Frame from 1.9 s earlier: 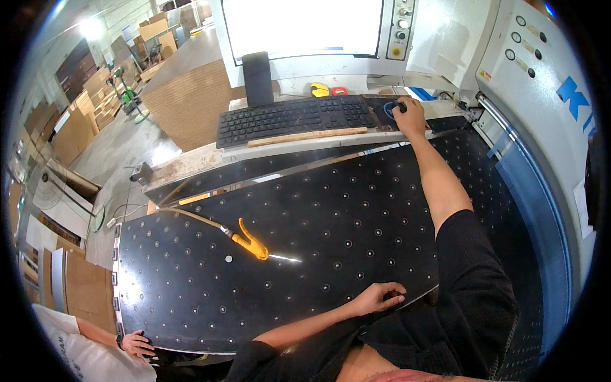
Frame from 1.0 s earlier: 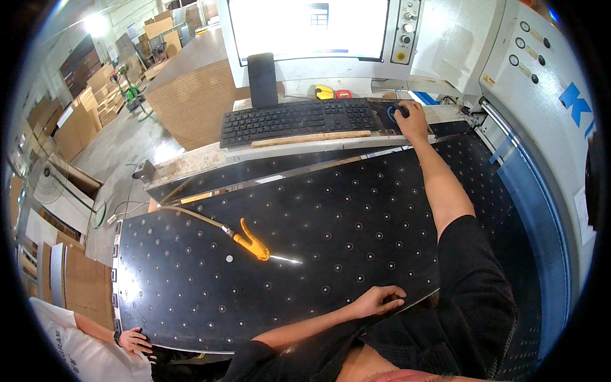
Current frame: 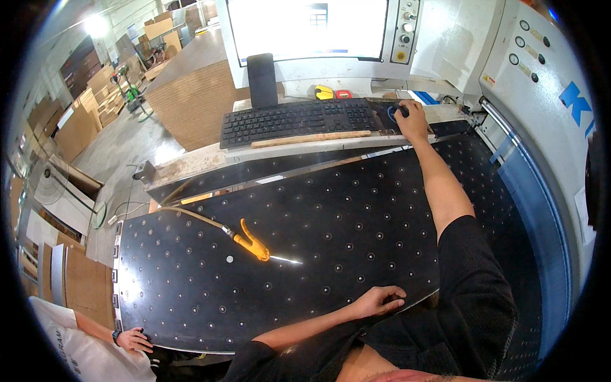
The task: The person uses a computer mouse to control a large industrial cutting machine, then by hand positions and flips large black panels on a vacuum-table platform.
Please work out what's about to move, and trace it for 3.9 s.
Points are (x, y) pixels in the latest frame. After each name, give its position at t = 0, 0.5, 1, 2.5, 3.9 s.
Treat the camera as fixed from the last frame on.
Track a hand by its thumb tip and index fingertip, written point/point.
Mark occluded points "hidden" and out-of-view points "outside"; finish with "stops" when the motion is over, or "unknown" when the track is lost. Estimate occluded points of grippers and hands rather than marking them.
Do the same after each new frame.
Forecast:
right hand: (398, 112)/(402, 105) (395, 110)/(415, 96) (379, 200)/(395, 182) (389, 208)/(403, 194) (415, 261)/(430, 247)

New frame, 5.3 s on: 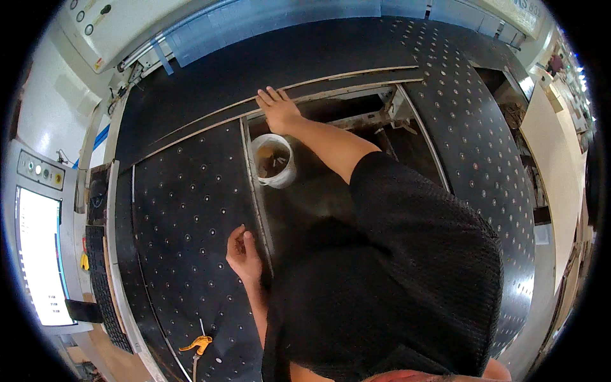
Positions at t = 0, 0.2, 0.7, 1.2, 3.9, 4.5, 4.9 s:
narrow black panel strip: (272, 104) (279, 116) (282, 135) (284, 136) hidden hidden hidden
left hand: (246, 233)/(243, 227) (246, 234)/(243, 228) (247, 234)/(244, 228) (246, 235)/(243, 229) (273, 342)/(262, 357) (279, 348)/(274, 366) (279, 351)/(274, 368)
right hand: (270, 118)/(258, 97) (269, 134)/(262, 115) (264, 147)/(282, 147) (264, 148)/(280, 150) unknown

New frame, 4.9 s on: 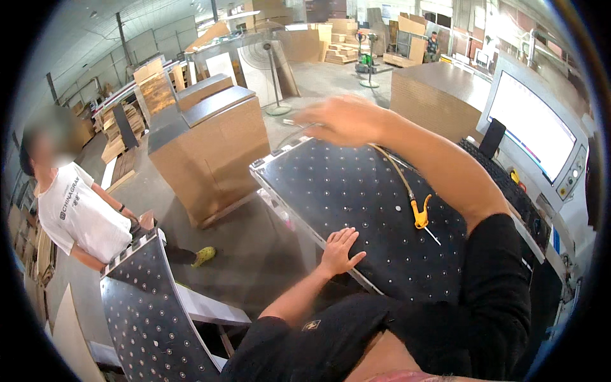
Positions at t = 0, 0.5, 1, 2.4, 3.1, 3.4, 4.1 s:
yellow air blow gun: (420, 216) (420, 216) (420, 216) (420, 216) (416, 195) (418, 183) (364, 115)
left hand: (364, 254)/(356, 234) (386, 252)/(384, 233) (421, 294)/(423, 289) (437, 260)/(457, 244) (407, 202)/(427, 190) (419, 190)/(429, 173) (370, 115)/(367, 115)
right hand: (310, 134)/(300, 122) (497, 263)/(493, 258) (472, 336)/(476, 336) (478, 338)/(483, 339) (480, 340)/(484, 341) (480, 344)/(485, 343) (476, 353)/(481, 353)

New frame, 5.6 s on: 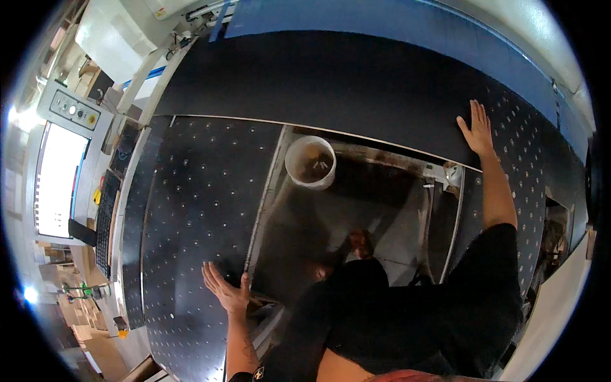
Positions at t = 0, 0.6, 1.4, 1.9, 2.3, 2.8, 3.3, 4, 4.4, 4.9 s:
large black panel: (329, 81) (361, 146) (321, 216) (272, 197) (265, 158) (286, 108) (262, 139) (285, 131) (272, 144) (277, 139)
long thin trim offcut: hidden hidden hidden hidden hidden hidden hidden (509, 179) (508, 226) (532, 172)
left hand: (246, 273)/(209, 263) (259, 282)/(221, 269) (290, 341)/(264, 325) (267, 287)/(236, 267) (225, 277)/(199, 264) (267, 264)/(223, 250) (324, 252)/(288, 223) (301, 271)/(271, 241) (292, 267)/(271, 240) (291, 272)/(271, 248)
right hand: (460, 119)/(473, 101) (436, 234)/(459, 213) (424, 211)/(450, 192) (330, 254)/(352, 230) (374, 124)/(377, 121) (398, 24)/(406, 21) (409, 27)/(413, 26) (515, 191)/(519, 190) (503, 227)/(510, 232) (501, 164)/(521, 165)

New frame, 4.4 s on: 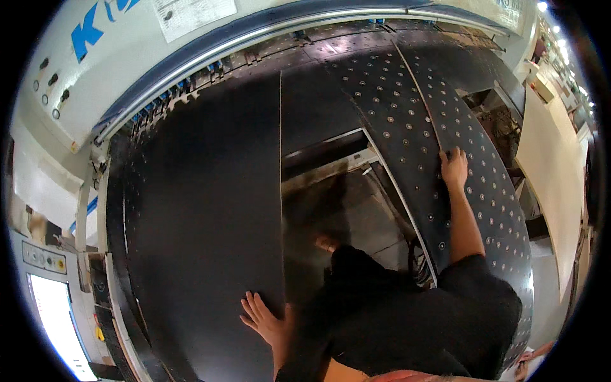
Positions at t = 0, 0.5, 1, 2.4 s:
large black panel: (210, 220) (212, 212) (191, 230) (173, 228)
long thin trim offcut: (440, 148) (429, 93) (398, 54) hidden
left hand: (287, 307)/(254, 296) (290, 312)/(259, 302) (294, 292)/(260, 287) (247, 242)/(220, 235)
right hand: (442, 153)/(452, 151) (404, 109)/(421, 96) (231, 226)/(225, 199) (193, 185)/(191, 167)

